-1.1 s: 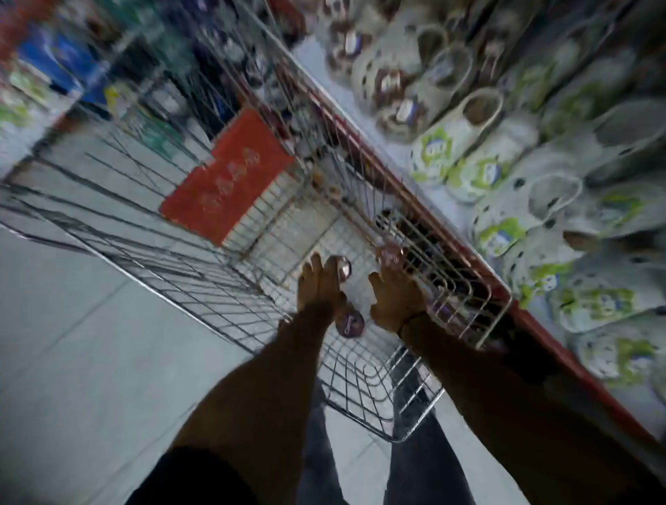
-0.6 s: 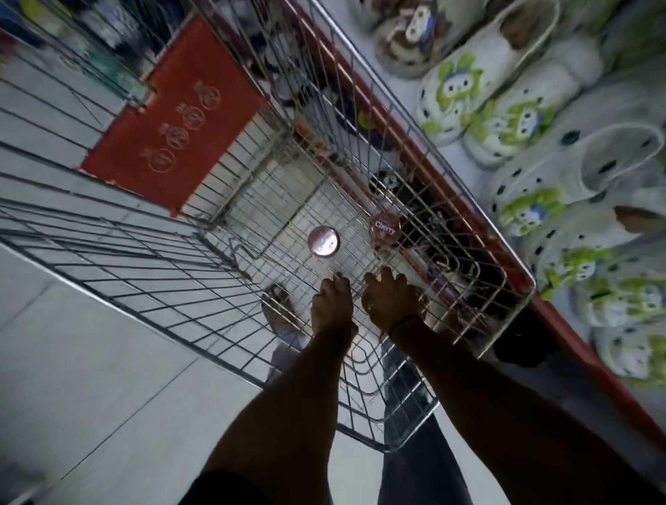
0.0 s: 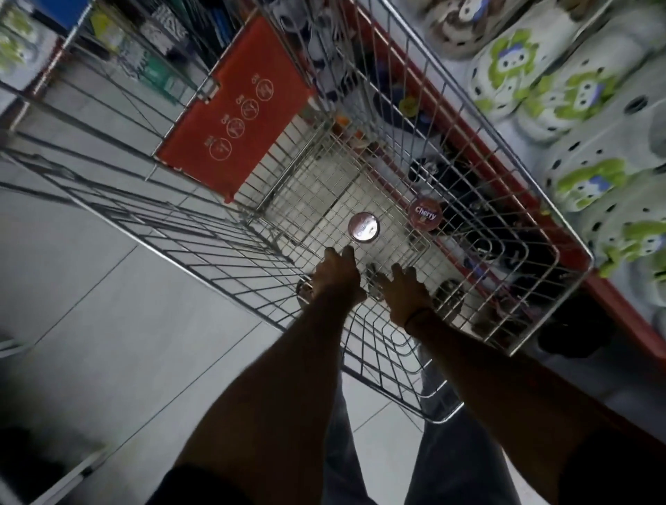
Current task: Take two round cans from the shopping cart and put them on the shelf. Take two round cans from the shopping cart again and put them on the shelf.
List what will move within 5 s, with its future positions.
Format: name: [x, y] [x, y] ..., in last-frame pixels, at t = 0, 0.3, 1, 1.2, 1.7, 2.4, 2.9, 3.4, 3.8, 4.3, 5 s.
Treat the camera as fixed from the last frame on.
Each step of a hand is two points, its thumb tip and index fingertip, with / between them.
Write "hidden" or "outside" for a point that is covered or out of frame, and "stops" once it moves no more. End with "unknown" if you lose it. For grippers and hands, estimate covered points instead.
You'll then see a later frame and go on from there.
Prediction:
round Cherry polish can: [359, 258] [351, 246] hidden hidden hidden hidden hidden hidden hidden hidden hidden
round Cherry polish can: [363, 227] [363, 227] [363, 227] [363, 227] [363, 227] [363, 227] [369, 244] [374, 260] [330, 151] hidden hidden
round Cherry polish can: [425, 213] [425, 213] [425, 213] [425, 213] [425, 213] [425, 213] [413, 236] [403, 256] [395, 143] hidden hidden
left hand: [358, 295]/[345, 253] [361, 266]/[341, 226] unknown
right hand: [397, 307]/[385, 274] [407, 273]/[418, 242] unknown

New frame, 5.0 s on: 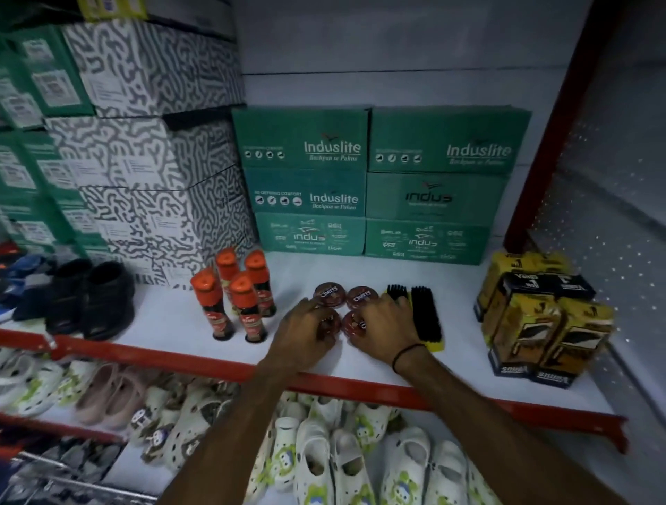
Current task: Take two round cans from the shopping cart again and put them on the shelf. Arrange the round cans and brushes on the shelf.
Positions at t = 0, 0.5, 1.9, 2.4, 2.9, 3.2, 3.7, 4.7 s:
round Cherry polish can: [328, 324] [326, 320] [319, 337] [313, 329] [313, 329] [322, 339] [320, 332] [315, 330]
yellow shoe brush with black bristles: [398, 299] [398, 299] [399, 329] [399, 317] [398, 317] [399, 319] [397, 323] [398, 317]
yellow shoe brush with black bristles: [426, 317] [426, 317] [426, 332] [422, 315] [422, 317] [428, 332] [424, 306] [423, 318]
left hand: [330, 333]/[337, 323] [315, 315]/[328, 293] [333, 313]/[336, 292] [390, 353]/[390, 303] [388, 350]/[370, 291] [353, 323]/[340, 291] [311, 331]/[323, 306] [398, 347]/[399, 311]
right hand: [351, 333]/[362, 329] [362, 318]/[356, 305] [368, 302]/[369, 282] [424, 354]/[410, 312] [425, 355]/[411, 306] [380, 335]/[383, 282] [356, 324]/[347, 305] [432, 352]/[418, 308]

